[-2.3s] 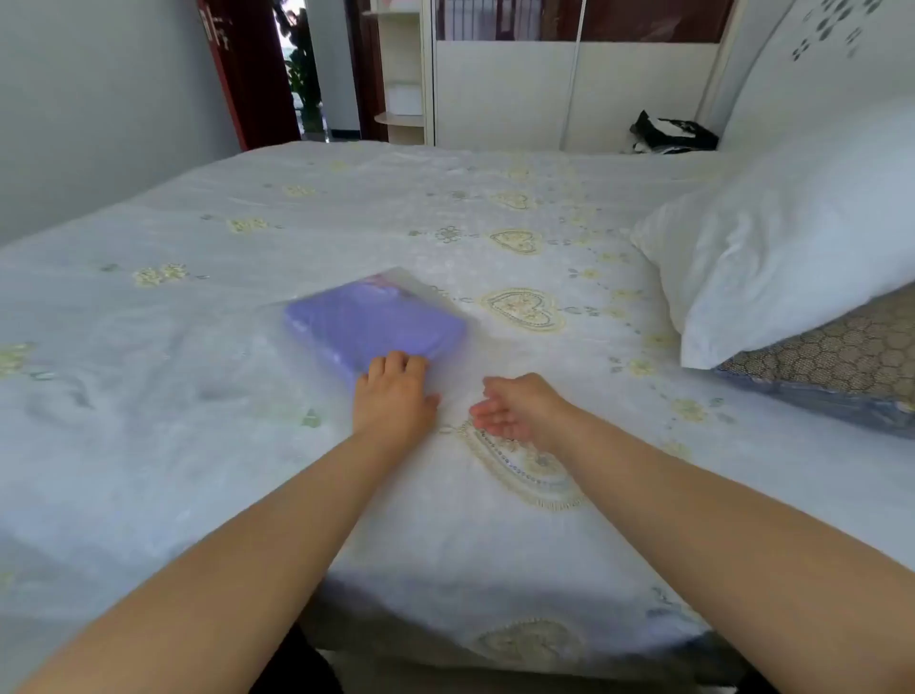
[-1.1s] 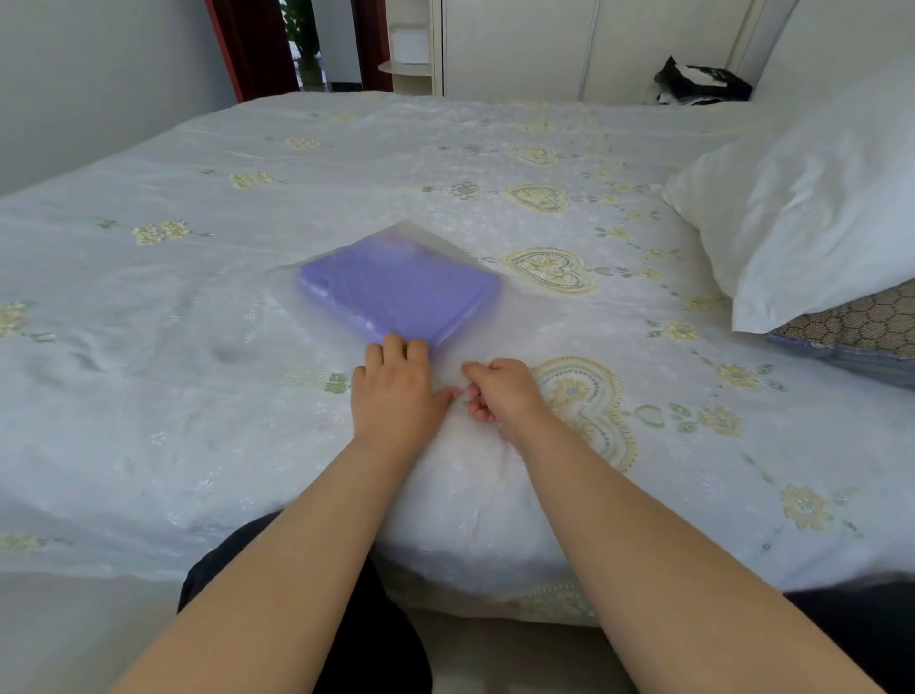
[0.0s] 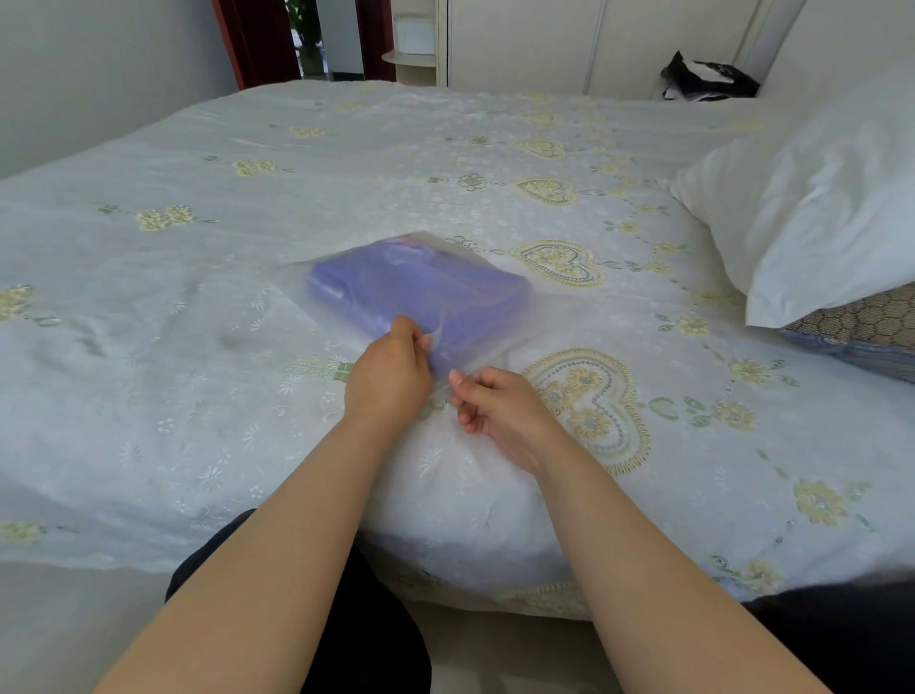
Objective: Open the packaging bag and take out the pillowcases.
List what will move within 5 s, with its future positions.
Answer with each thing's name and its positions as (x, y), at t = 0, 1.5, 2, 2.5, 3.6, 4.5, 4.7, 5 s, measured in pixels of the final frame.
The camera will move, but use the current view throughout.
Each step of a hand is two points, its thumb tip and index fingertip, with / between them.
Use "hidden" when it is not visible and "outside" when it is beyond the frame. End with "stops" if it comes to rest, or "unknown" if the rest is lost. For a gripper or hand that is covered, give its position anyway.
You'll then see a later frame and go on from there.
translucent plastic packaging bag: (422, 308) (435, 314) (435, 312) (437, 311) (441, 311) (442, 297) stops
folded purple floral pillowcase: (419, 293) (434, 296) (435, 298) (437, 297) (433, 297) stops
left hand: (417, 333)/(413, 344) (460, 367)/(454, 401) (451, 371)/(454, 398) (445, 368)/(443, 392) (470, 354)/(452, 373) (433, 298)/(437, 350) (436, 314)/(446, 335) (432, 316)/(434, 333)
right hand: (448, 371)/(456, 392) (461, 367)/(445, 388) (455, 369)/(445, 397) (457, 386)/(450, 404) (505, 371)/(533, 361) (544, 334)/(550, 359) (475, 338)/(482, 367) (465, 354)/(474, 360)

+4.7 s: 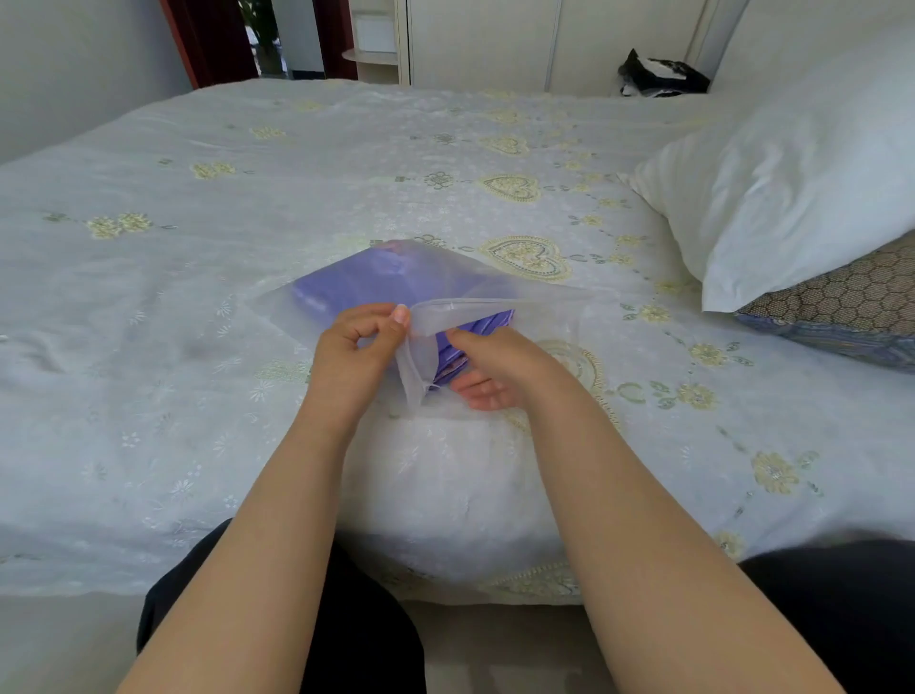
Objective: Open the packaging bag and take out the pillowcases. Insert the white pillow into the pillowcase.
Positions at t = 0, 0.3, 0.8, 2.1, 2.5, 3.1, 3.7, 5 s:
translucent plastic packaging bag: (412, 298) (408, 298) (398, 312) (188, 326) (184, 296) (88, 277) (122, 310) (116, 255)
folded purple floral pillowcase: (400, 291) (398, 294) (515, 361) (453, 319) (457, 313) (131, 338) stops
purple floral pillowcase: hidden hidden (505, 427) (493, 375) (503, 371) (450, 370) (450, 370) (424, 327)
left hand: (406, 312)/(417, 332) (402, 314)/(405, 332) (390, 326)/(370, 312) (358, 391)/(324, 323) (238, 327)/(228, 321) (89, 348)/(122, 365) (152, 347)/(181, 349) (280, 342)/(283, 320)
right hand: (446, 334)/(455, 363) (438, 351)/(447, 356) (556, 396)/(573, 416) (369, 369)/(377, 312) (422, 335)/(426, 306) (260, 340)/(236, 317) (194, 371)/(203, 375) (320, 363)/(329, 334)

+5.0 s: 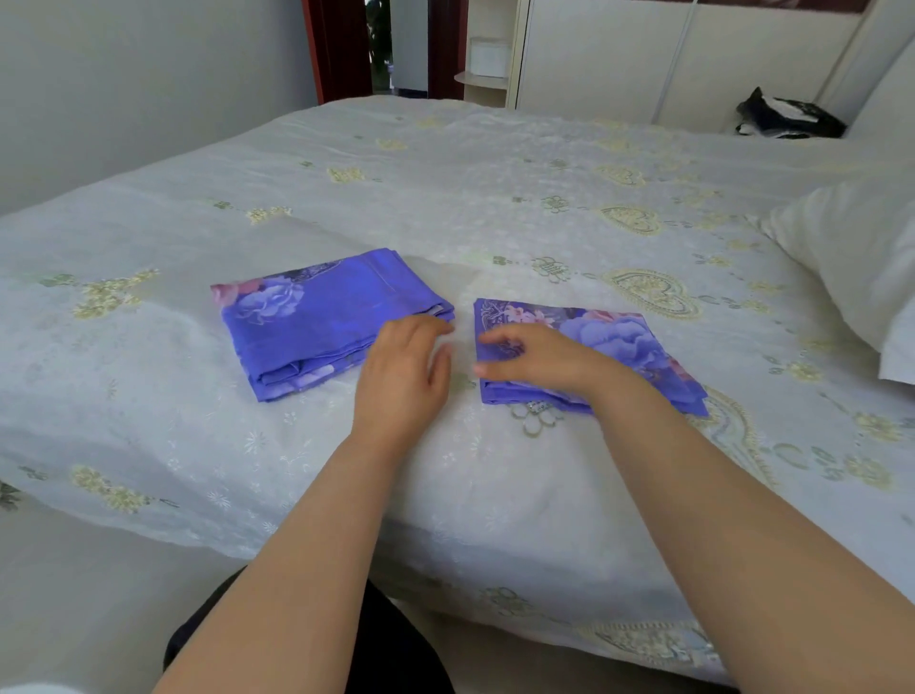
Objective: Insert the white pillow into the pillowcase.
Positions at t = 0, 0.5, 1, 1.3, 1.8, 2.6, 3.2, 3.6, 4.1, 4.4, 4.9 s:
purple floral pillowcase: (593, 355) (583, 364) (750, 320) (906, 452) outside outside outside outside (780, 452) (656, 503) (671, 451)
left hand: (442, 348)/(445, 327) (596, 419)/(545, 346) (640, 459)/(627, 417) (695, 369)/(690, 385) (796, 397)/(791, 425) (637, 417)/(615, 418) (879, 372)/(726, 368) (821, 228)/(902, 239) (352, 291)/(351, 307) (383, 354)/(359, 317) (512, 314)/(492, 321)
right hand: (472, 373)/(475, 345) (582, 301)/(624, 330) (905, 158)/(853, 201) outside (848, 397)/(871, 445) outside outside outside outside (873, 474)/(897, 485) (844, 376)/(831, 377)

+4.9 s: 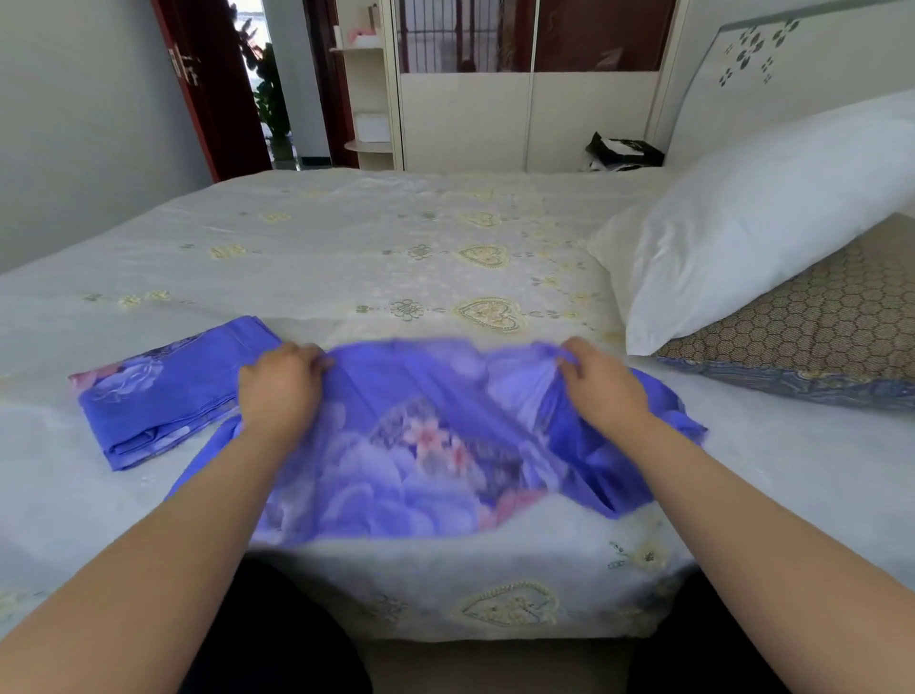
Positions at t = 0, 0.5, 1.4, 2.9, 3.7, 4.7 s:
purple floral pillowcase: (436, 436) (427, 380) (433, 457) (394, 384) (348, 352) (295, 318)
white pillow: (751, 222) (751, 222) (751, 222) (751, 222) (620, 293) (623, 253)
left hand: (323, 354)/(314, 363) (314, 370)/(279, 340) (363, 355)/(369, 336) (312, 315)/(287, 316) (458, 238)/(474, 254) (455, 245)/(455, 247)
right hand: (561, 358)/(561, 360) (446, 377)/(470, 373) (486, 389)/(504, 347) (484, 306)/(502, 302) (474, 309)/(478, 342) (560, 268)/(611, 267)

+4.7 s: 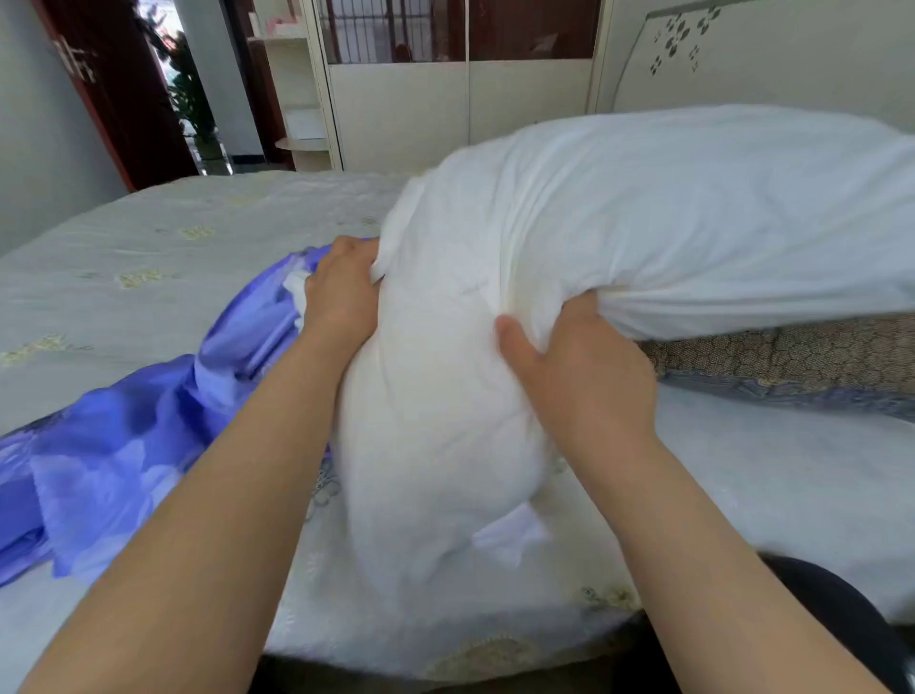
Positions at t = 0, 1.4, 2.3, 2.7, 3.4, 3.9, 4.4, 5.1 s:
purple floral pillowcase: (193, 393) (227, 407) (227, 407) (227, 407) (238, 422) (189, 469) (170, 506) (196, 491)
white pillow: (572, 272) (679, 365) (670, 377) (672, 392) (603, 351) (555, 362) (545, 371) (569, 364)
left hand: (387, 280)/(388, 281) (453, 418)/(471, 373) (478, 423)/(490, 299) (461, 412)/(439, 388) (297, 406)/(297, 412) (227, 341)/(219, 322) (158, 350)/(167, 347) (212, 288)/(221, 282)
right hand: (504, 316)/(561, 305) (447, 348)/(483, 356) (478, 407)/(477, 385) (459, 472)/(453, 350) (433, 297)/(471, 275) (388, 393)/(375, 366) (377, 428)/(363, 433) (370, 471)/(318, 449)

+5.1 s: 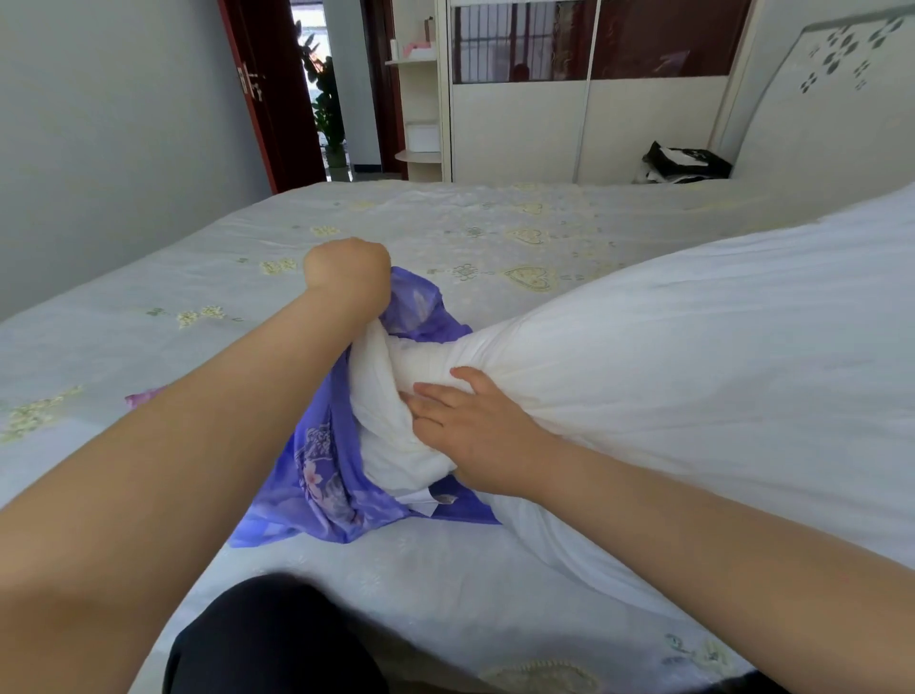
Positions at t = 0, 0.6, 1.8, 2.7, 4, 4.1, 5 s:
purple floral pillowcase: (329, 451) (302, 380) (311, 387) (341, 366) (345, 386) (317, 410) (393, 396)
white pillow: (686, 393) (678, 390) (667, 391) (673, 385) (642, 386) (643, 392) (697, 447)
left hand: (358, 281)/(363, 277) (397, 309)/(393, 298) (394, 344)/(395, 328) (428, 375)/(424, 360) (437, 412)/(418, 441) (412, 395)/(400, 414) (273, 347)/(286, 371)
right hand: (467, 464)/(425, 435) (457, 449)/(429, 418) (424, 427)/(417, 362) (429, 413)/(422, 364) (422, 338)/(425, 342) (411, 399)/(417, 393) (551, 358)/(552, 397)

